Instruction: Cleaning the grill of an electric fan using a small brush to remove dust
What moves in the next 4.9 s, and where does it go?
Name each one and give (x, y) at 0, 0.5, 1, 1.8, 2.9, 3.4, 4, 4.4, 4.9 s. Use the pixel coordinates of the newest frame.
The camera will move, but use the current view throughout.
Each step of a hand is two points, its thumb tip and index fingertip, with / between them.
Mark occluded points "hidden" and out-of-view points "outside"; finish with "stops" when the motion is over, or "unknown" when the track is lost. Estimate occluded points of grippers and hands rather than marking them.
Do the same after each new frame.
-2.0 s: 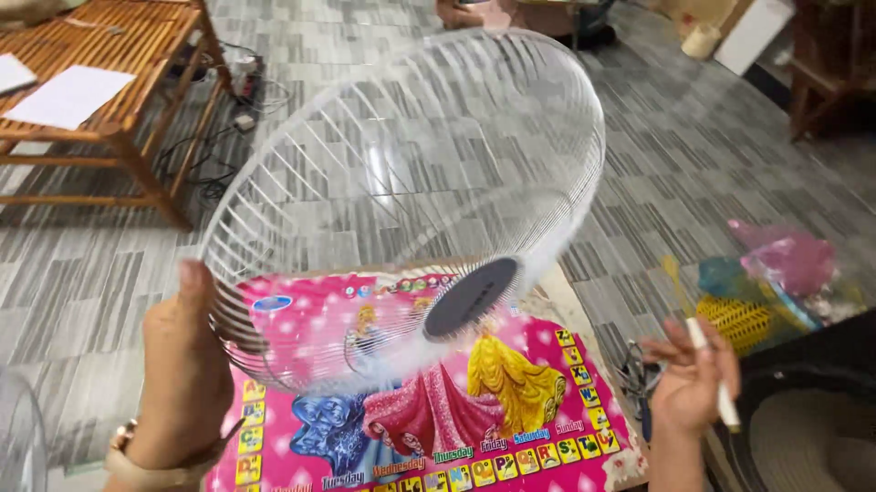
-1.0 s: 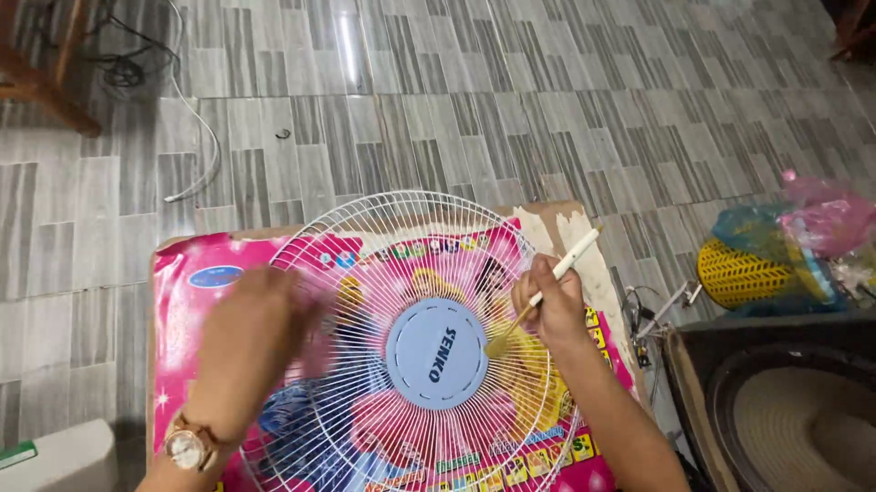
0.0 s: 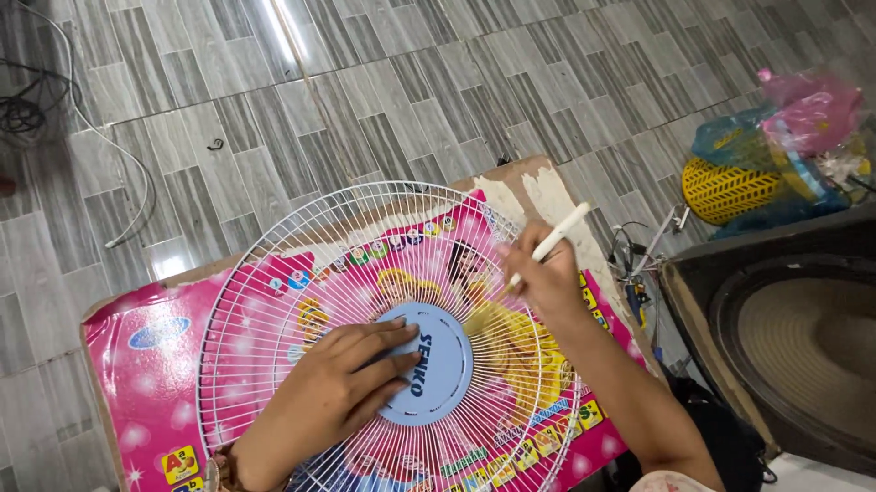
white wire fan grill with blue hub: (404, 358) (399, 356) (407, 356) (409, 352) (397, 349) (394, 348) stops
white and yellow toothbrush: (531, 265) (541, 276) (550, 283) (435, 339) (464, 336) (450, 384) (446, 377) (413, 387) (432, 411)
left hand: (403, 390)/(412, 364) (407, 390)/(413, 363) (406, 387)/(413, 360) (312, 298)/(318, 274) (304, 292)/(307, 273) stops
right hand: (501, 254)/(526, 262) (519, 270)/(545, 271) (524, 275)/(551, 279) (408, 345)/(431, 335) (436, 345)/(453, 344) (426, 397)/(460, 384) (428, 380)/(465, 382) (406, 398)/(420, 394) (404, 423)/(436, 429)

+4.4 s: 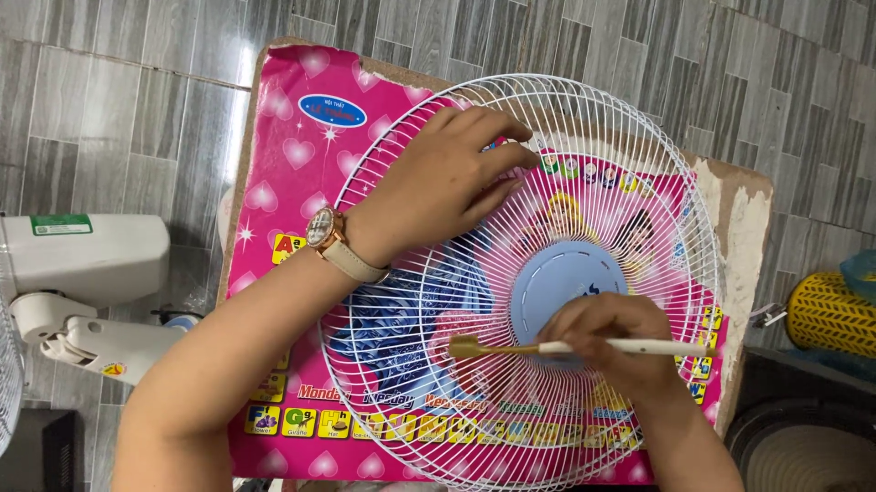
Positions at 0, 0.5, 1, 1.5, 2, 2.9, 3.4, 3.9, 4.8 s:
white and yellow toothbrush: (582, 347) (593, 381) (587, 387) (590, 349) (621, 351) (620, 321) (639, 382) (625, 397) (632, 386)
left hand: (516, 184)/(528, 164) (514, 184)/(527, 163) (516, 181)/(525, 164) (513, 181)/(525, 162) (516, 181)/(531, 159) (516, 182)/(529, 162) (518, 181)/(528, 163) (515, 181)/(528, 162) (530, 232)/(515, 220)
right hand: (573, 354)/(579, 356) (563, 377)/(574, 396) (566, 392)/(564, 400) (592, 346)/(568, 359) (583, 344)/(594, 365) (619, 292)/(604, 329) (603, 381)/(623, 386) (570, 391)/(620, 405) (584, 386)/(622, 392)

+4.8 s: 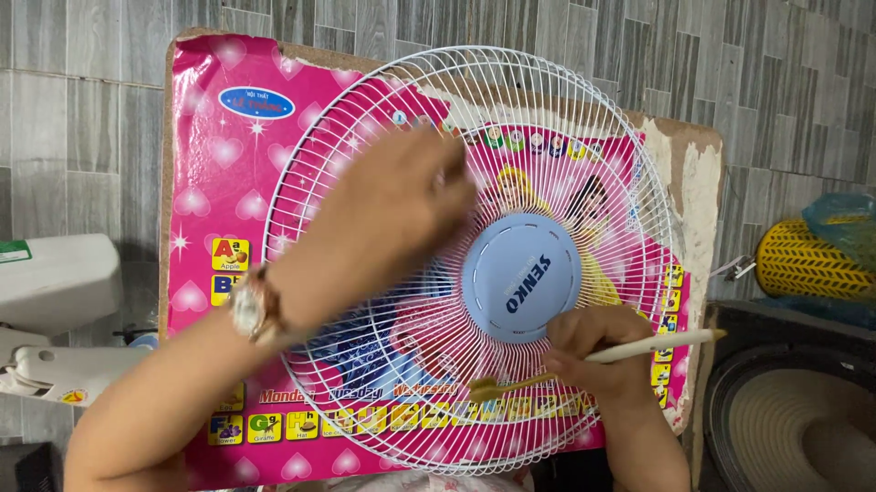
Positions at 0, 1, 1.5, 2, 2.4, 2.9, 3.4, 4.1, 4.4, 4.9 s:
white and yellow toothbrush: (597, 358) (565, 371) (573, 367) (574, 375) (591, 362) (596, 360) (592, 340) (628, 396) (546, 458) (564, 457)
left hand: (472, 213)/(454, 202) (432, 362)/(433, 351) (433, 359)/(434, 349) (431, 361)/(433, 351) (439, 367)/(422, 353) (430, 359)/(432, 349) (428, 359)/(429, 351) (432, 364)/(419, 347) (431, 356)/(424, 340) (427, 354)/(419, 341)
right hand: (549, 364)/(587, 365) (532, 375)/(568, 380) (547, 360)/(579, 382) (545, 358)/(559, 386) (567, 348)/(585, 371) (567, 329)/(587, 370) (599, 311)/(593, 349) (644, 379)/(616, 377) (530, 447)/(562, 462) (545, 437)/(567, 458)

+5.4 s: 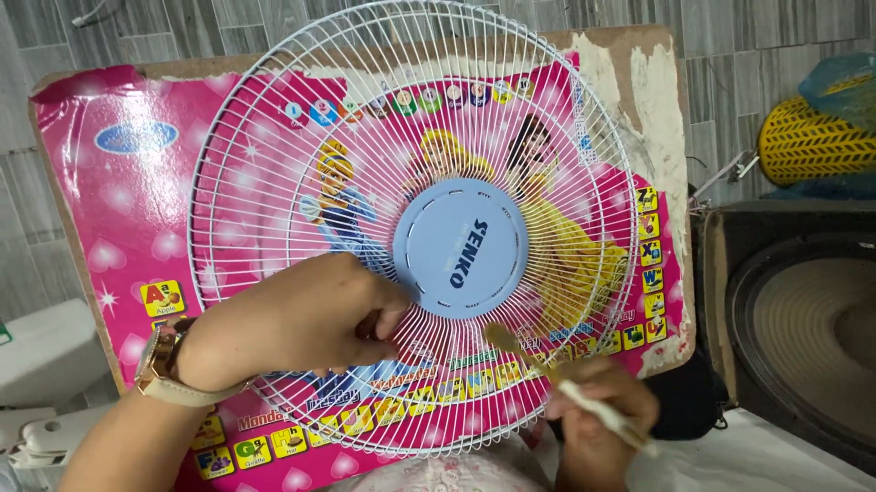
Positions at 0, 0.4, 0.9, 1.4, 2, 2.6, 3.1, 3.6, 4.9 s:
white wire fan grill with blue hub: (431, 234) (435, 230) (433, 230) (436, 229) (446, 229) (449, 225) (447, 231) (443, 237) (440, 237)
white and yellow toothbrush: (571, 392) (534, 421) (575, 430) (583, 420) (590, 398) (655, 356) (633, 365) (607, 368) (557, 348)
right hand: (587, 424)/(582, 394) (535, 419)/(568, 420) (588, 415)/(614, 426) (593, 417)/(616, 420) (577, 392)/(576, 388) (650, 349)/(642, 352) (642, 358)/(636, 354) (638, 351)/(620, 356) (553, 338)/(588, 325)

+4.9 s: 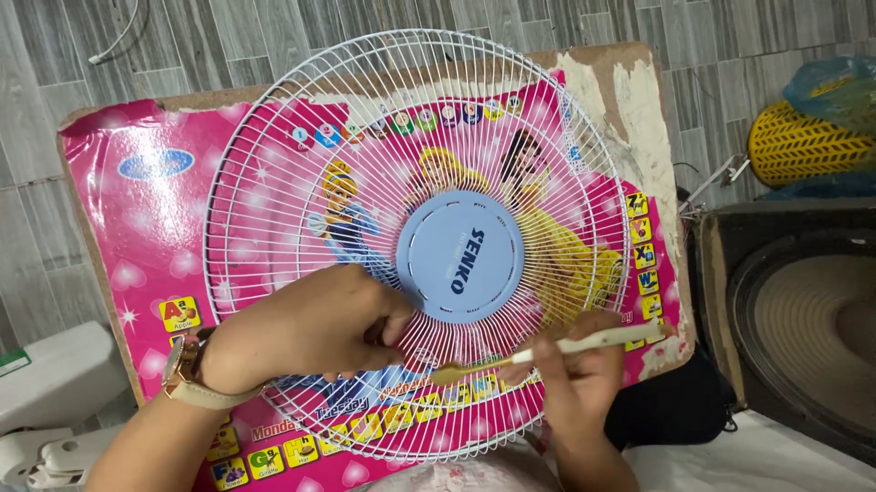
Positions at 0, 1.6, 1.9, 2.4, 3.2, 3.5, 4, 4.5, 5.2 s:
white wire fan grill with blue hub: (433, 249) (437, 308) (437, 308) (441, 262) (447, 242) (445, 244) (441, 242) (442, 253) (444, 255)
white and yellow toothbrush: (550, 350) (550, 377) (593, 378) (581, 366) (609, 353) (636, 333) (657, 282) (682, 363) (645, 325)
left hand: (387, 362)/(374, 352) outside (483, 458)/(523, 438) (421, 383)/(408, 376) (419, 376)/(405, 372) (420, 380)/(406, 371) (437, 367)/(406, 356) (427, 369)/(417, 345) (441, 375)/(444, 348)
right hand: (547, 340)/(578, 327) (544, 362)/(559, 373) (622, 364)/(597, 358) (581, 359)/(572, 352) (625, 338)/(616, 335) (642, 326)/(644, 317) (660, 304)/(644, 266) (690, 380)/(672, 345) (634, 309)/(658, 319)

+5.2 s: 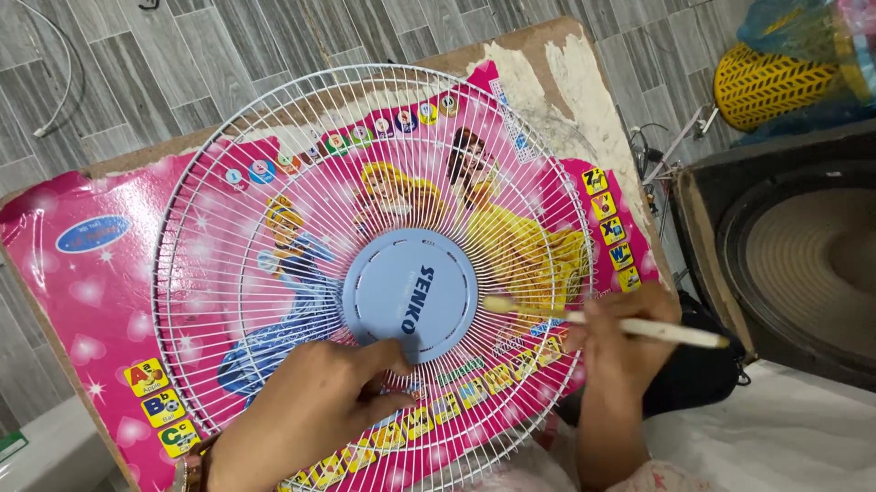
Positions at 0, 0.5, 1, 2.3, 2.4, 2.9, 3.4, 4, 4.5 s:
white and yellow toothbrush: (602, 321) (563, 391) (553, 393) (567, 368) (596, 346) (576, 383) (604, 373) (634, 348) (610, 356)
right hand: (590, 306)/(613, 314) (546, 371)/(572, 392) (536, 401)/(548, 397) (555, 365)/(552, 367) (601, 338)/(589, 338) (566, 381)/(560, 379) (593, 360)/(584, 371) (634, 333)/(627, 344) (609, 350)/(596, 353)

